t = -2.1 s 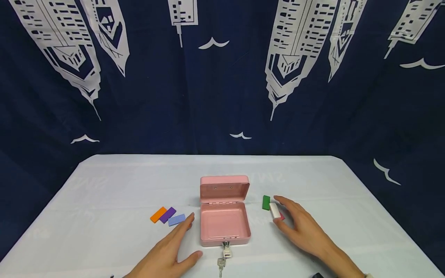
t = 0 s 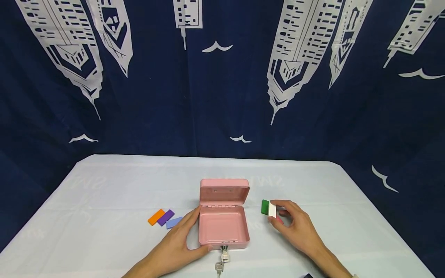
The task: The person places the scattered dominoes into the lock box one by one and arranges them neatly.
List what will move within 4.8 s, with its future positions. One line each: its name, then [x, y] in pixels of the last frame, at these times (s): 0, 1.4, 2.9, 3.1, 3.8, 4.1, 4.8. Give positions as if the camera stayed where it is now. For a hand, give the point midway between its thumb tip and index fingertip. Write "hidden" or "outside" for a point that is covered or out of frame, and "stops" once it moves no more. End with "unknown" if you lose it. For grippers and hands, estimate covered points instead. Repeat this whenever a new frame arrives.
white domino: [272, 210] [244, 211] [207, 222] [206, 225] [204, 228] stops
right hand: [274, 211] [247, 212] [210, 223] [209, 227] stops

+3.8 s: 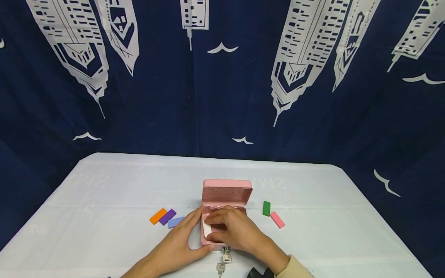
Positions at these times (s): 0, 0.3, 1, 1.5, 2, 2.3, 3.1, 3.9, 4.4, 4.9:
right hand: [212, 229] [213, 228] [214, 229] [214, 228] [215, 227] [216, 226] [240, 222] [260, 209] [267, 205] [270, 206]

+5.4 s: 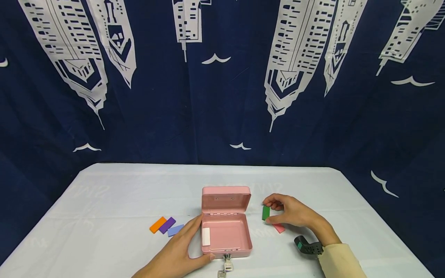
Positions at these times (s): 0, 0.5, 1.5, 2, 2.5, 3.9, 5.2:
green domino: [266, 213] [266, 214] [264, 213] [263, 213] [260, 215] [243, 227] [226, 230]
right hand: [270, 213] [270, 215] [269, 212] [267, 213] [263, 216] [248, 228] [230, 230]

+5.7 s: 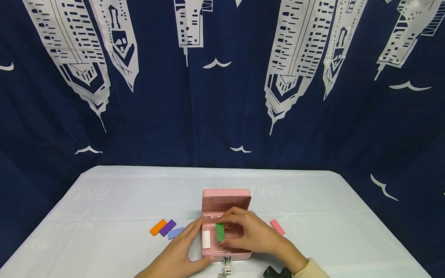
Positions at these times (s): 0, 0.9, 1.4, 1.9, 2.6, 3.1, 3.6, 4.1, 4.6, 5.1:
green domino: [220, 232] [216, 238] stops
right hand: [223, 234] [219, 239] [219, 240] [219, 240] [217, 239] [217, 240] [217, 241] [218, 238] [222, 237] [232, 235]

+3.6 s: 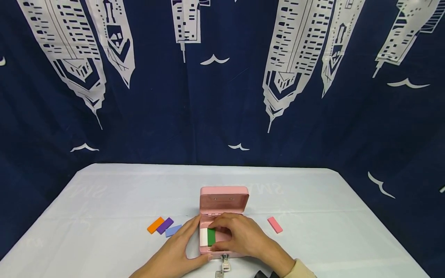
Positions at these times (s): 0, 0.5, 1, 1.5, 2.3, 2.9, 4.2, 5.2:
right hand: [215, 239] [216, 237] [220, 235] [230, 233] [246, 226] [257, 216] [273, 218] [278, 226]

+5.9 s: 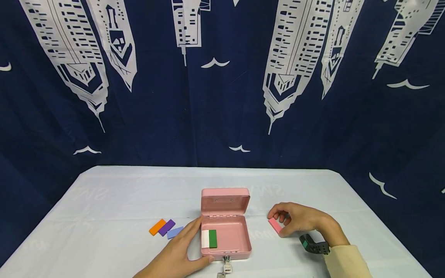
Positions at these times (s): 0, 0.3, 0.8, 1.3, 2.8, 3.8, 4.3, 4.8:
pink domino: [275, 225] [275, 225] [274, 225] [273, 224] [272, 222] [268, 220] [266, 219] [261, 220]
right hand: [280, 227] [281, 227] [280, 227] [278, 227] [275, 222] [272, 220] [269, 220] [264, 221]

